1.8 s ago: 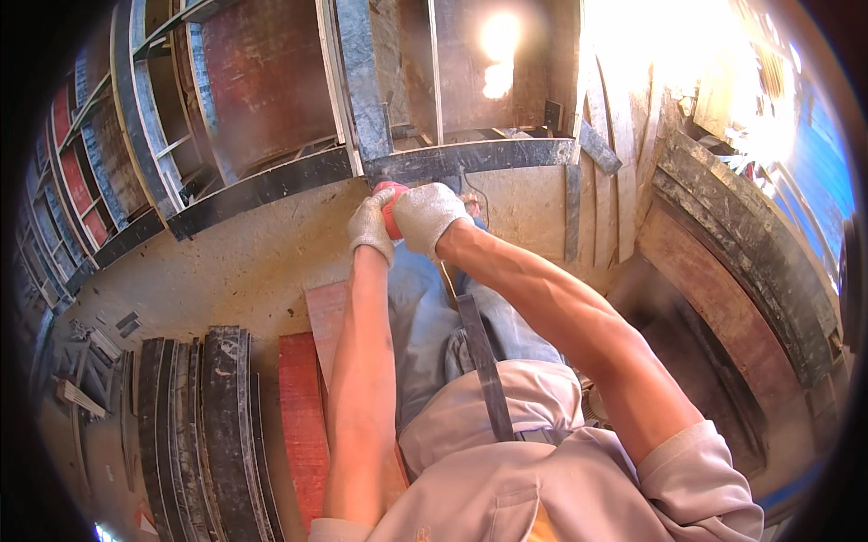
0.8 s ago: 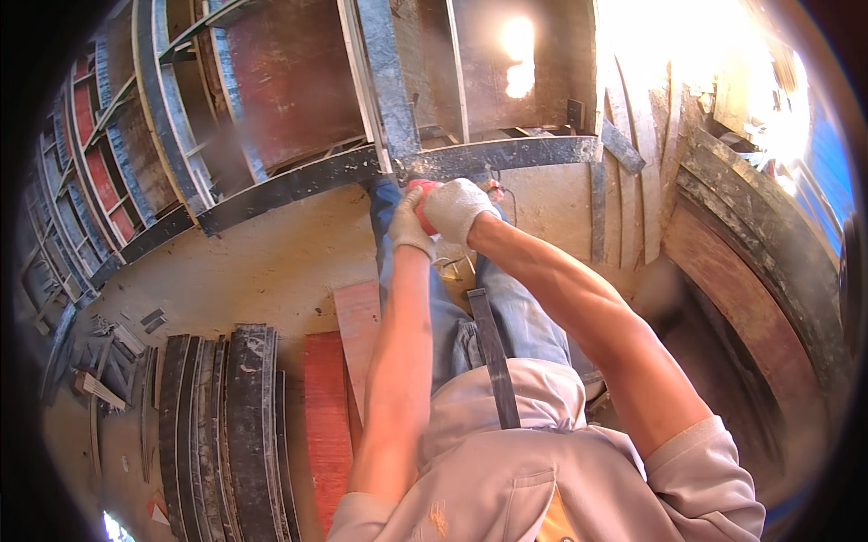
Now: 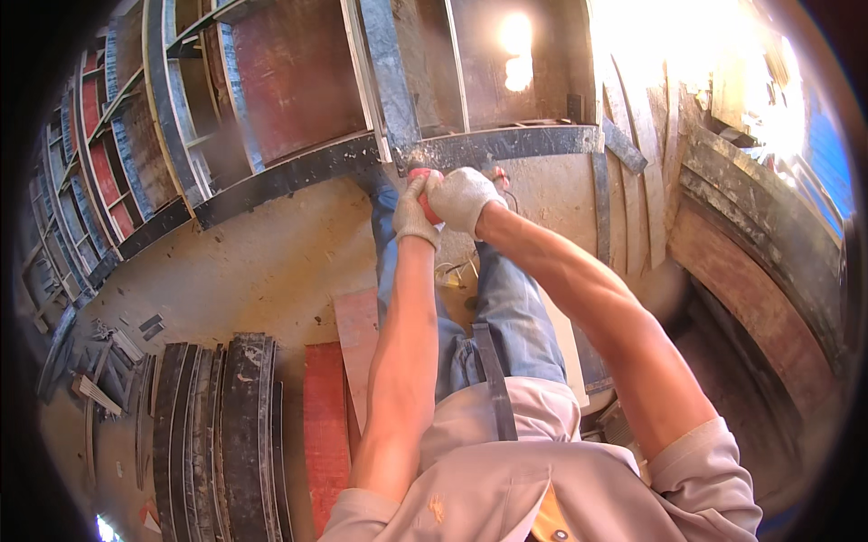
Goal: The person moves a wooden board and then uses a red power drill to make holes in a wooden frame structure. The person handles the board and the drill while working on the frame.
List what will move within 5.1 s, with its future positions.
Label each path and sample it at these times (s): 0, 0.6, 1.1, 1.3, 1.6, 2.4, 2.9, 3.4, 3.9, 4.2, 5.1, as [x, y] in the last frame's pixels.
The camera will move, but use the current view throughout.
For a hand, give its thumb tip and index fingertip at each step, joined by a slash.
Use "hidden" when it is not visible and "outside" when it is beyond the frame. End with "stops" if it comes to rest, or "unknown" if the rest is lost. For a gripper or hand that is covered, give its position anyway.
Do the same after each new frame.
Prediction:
red power drill: [429, 194] [390, 202] [379, 191] [379, 190] [369, 184] [365, 184] [363, 185] [379, 169] [361, 175] [365, 180] [226, 248]
left hand: [417, 169]/[423, 168] [387, 183]/[367, 184] [375, 171]/[361, 174] [373, 171]/[362, 171] [362, 171]/[367, 168] [360, 167]/[369, 161] [358, 167]/[366, 158] [373, 152]/[383, 146] [360, 147]/[373, 139] [366, 157]/[374, 155] [223, 235]/[226, 229]
right hand: [445, 202]/[447, 190] [420, 220]/[412, 188] [401, 204]/[399, 183] [401, 203]/[399, 184] [387, 194]/[388, 186] [375, 188]/[382, 183] [372, 187]/[379, 183] [390, 176]/[396, 170] [373, 167]/[381, 165] [384, 195]/[388, 185] [230, 264]/[229, 251]

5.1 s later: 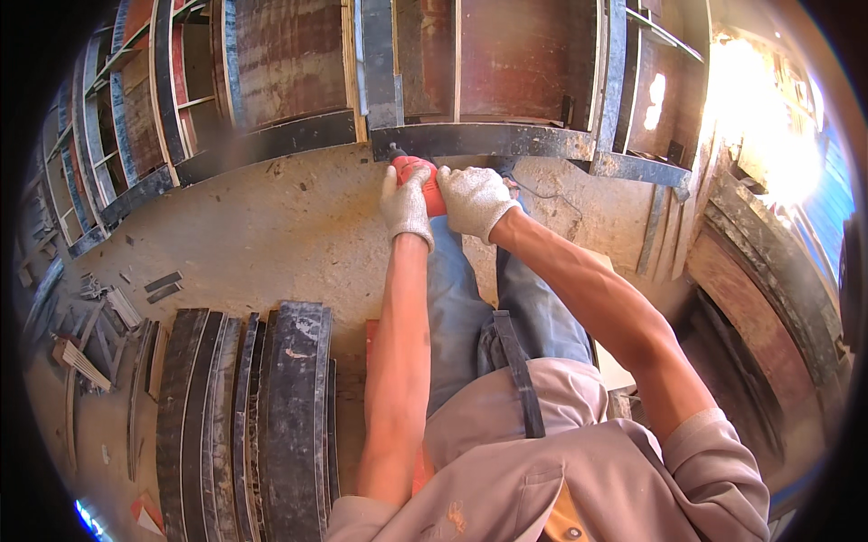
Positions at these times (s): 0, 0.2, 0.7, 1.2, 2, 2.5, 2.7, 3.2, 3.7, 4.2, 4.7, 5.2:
red power drill: [425, 184] [417, 180] [390, 181] [412, 181] [393, 167] [383, 158] [408, 168] [381, 183] [348, 170] [346, 168] [341, 164] [333, 162]
left hand: [421, 168]/[396, 164] [408, 164]/[390, 161] [383, 160]/[394, 153] [398, 163]/[401, 160] [384, 146]/[398, 146] [378, 139]/[396, 132] [396, 150]/[402, 143] [378, 166]/[362, 164] [345, 148]/[338, 148] [345, 149]/[334, 148] [337, 151]/[341, 149] [330, 147]/[343, 141]
right hand: [455, 203]/[453, 187] [440, 200]/[440, 192] [412, 192]/[413, 187] [437, 189]/[437, 186] [402, 181]/[408, 178] [391, 166]/[397, 161] [414, 173]/[420, 169] [406, 203]/[406, 180] [371, 188]/[374, 167] [364, 188]/[369, 176] [356, 175]/[360, 171] [334, 168]/[344, 163]

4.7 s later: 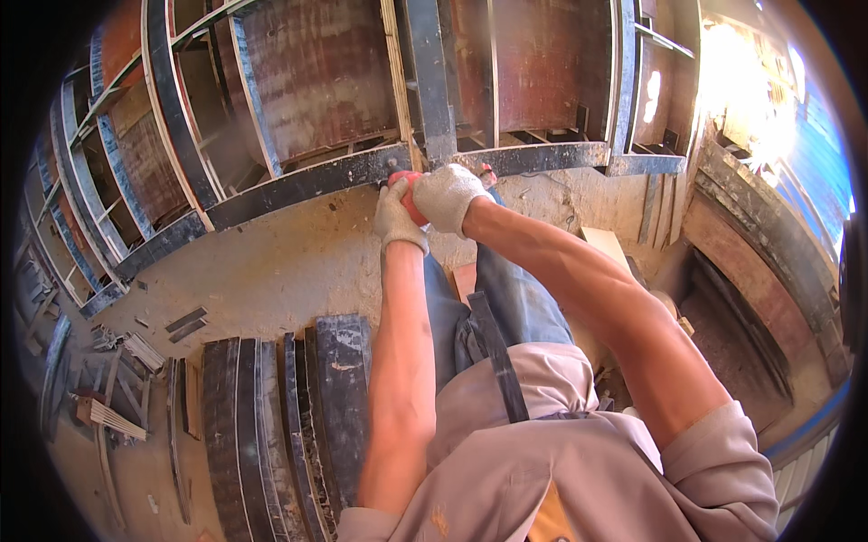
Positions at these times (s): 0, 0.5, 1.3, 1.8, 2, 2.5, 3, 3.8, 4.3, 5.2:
red power drill: [410, 196] [402, 195] [403, 193] [412, 185] [396, 218] [246, 255] [238, 248] [237, 243] stops
left hand: [398, 181]/[398, 177] [392, 179]/[402, 171] [392, 172]/[401, 162] [406, 171]/[414, 166] [393, 210]/[385, 195] [241, 238]/[240, 232] [236, 234]/[236, 225] [235, 230]/[241, 224] [231, 227]/[239, 221] [232, 204]/[239, 196]
right hand: [435, 210]/[436, 205] [413, 205]/[418, 197] [415, 196]/[417, 189] [428, 202]/[432, 197] [413, 249]/[416, 234] [260, 273]/[258, 259] [247, 271]/[249, 256] [242, 262]/[245, 257] [231, 259]/[234, 254] [229, 227]/[238, 221]

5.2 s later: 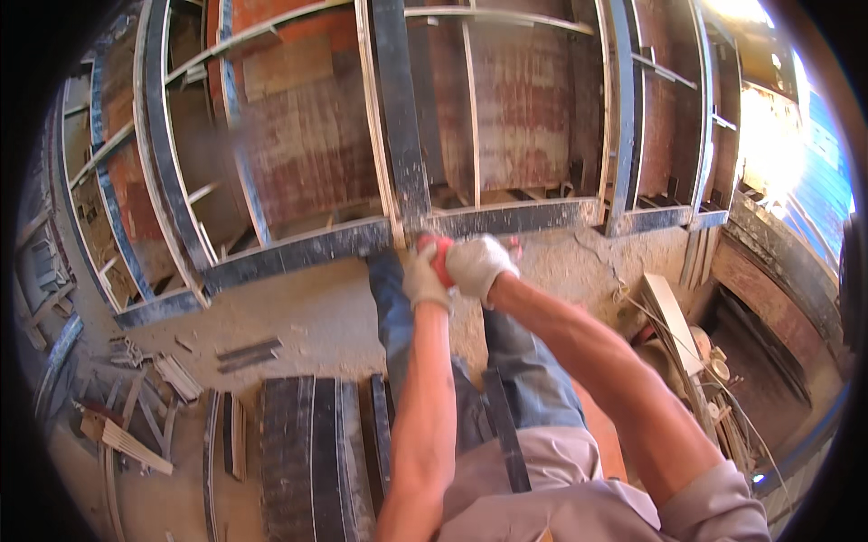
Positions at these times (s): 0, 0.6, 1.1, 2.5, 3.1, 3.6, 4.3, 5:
red power drill: [439, 257] [406, 275] [407, 271] [403, 257] [398, 251] [358, 313] [237, 290] [215, 286]
left hand: [438, 218]/[442, 212] [404, 258]/[385, 253] [404, 255]/[387, 247] [391, 248]/[405, 235] [394, 235]/[401, 230] [359, 299]/[342, 286] [236, 281]/[236, 271] [216, 261]/[224, 257]
right hand: [459, 243]/[466, 240] [438, 301]/[437, 282] [432, 299]/[433, 283] [421, 274]/[423, 270] [412, 266]/[420, 261] [387, 341]/[383, 317] [248, 319]/[248, 296] [219, 301]/[222, 290]

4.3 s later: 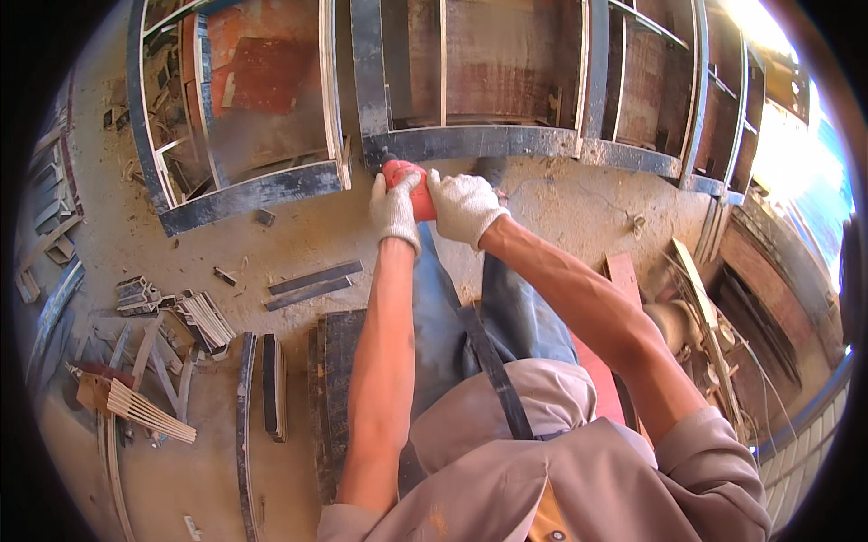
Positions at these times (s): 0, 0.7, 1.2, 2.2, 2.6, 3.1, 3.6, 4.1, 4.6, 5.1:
red power drill: [414, 188] [389, 179] [394, 185] [371, 186] [404, 182] [386, 204] [345, 229] [340, 226] [324, 220] [329, 223]
left hand: [413, 177]/[387, 176] [384, 153]/[393, 151] [389, 170]/[397, 168] [367, 156]/[380, 149] [399, 157]/[395, 151] [379, 195]/[371, 193] [340, 217]/[327, 219] [337, 213]/[326, 209] [322, 205]/[327, 204] [322, 211]/[331, 203]
right hand: [446, 215]/[443, 190] [417, 189]/[416, 179] [423, 196]/[423, 190] [388, 179]/[391, 178] [430, 189]/[431, 182] [410, 235]/[412, 207] [373, 252]/[369, 229] [361, 246]/[364, 230] [338, 239]/[341, 233] [337, 241]/[340, 235]

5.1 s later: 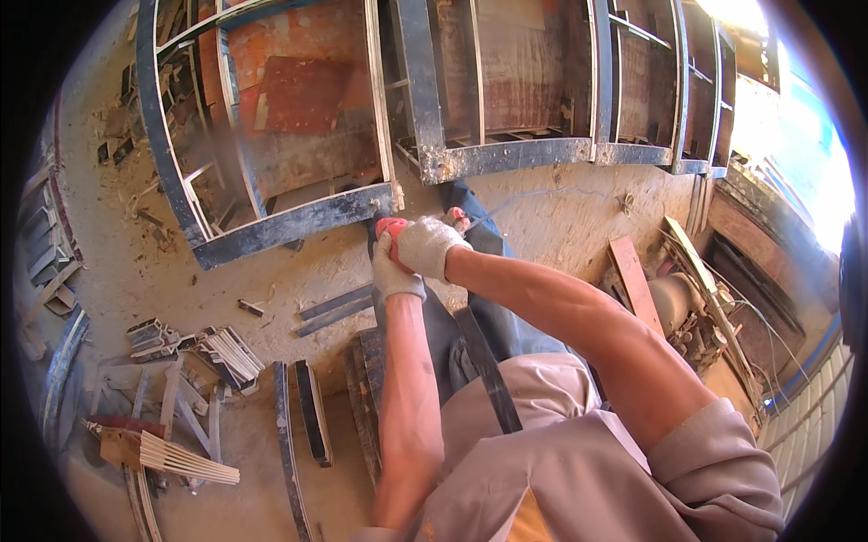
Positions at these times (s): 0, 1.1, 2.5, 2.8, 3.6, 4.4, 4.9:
red power drill: [396, 240] [388, 230] [384, 237] [391, 226] [339, 288] [229, 293] [226, 296]
left hand: [382, 229]/[387, 220] [372, 222]/[385, 208] [374, 219]/[383, 208] [378, 210]/[389, 202] [336, 270]/[319, 263] [225, 280]/[220, 275] [218, 280]/[221, 273]
right hand: [413, 256]/[413, 249] [408, 246]/[411, 240] [406, 244]/[406, 237] [411, 234]/[413, 227] [367, 309]/[370, 287] [247, 318]/[247, 301] [239, 317]/[240, 305]

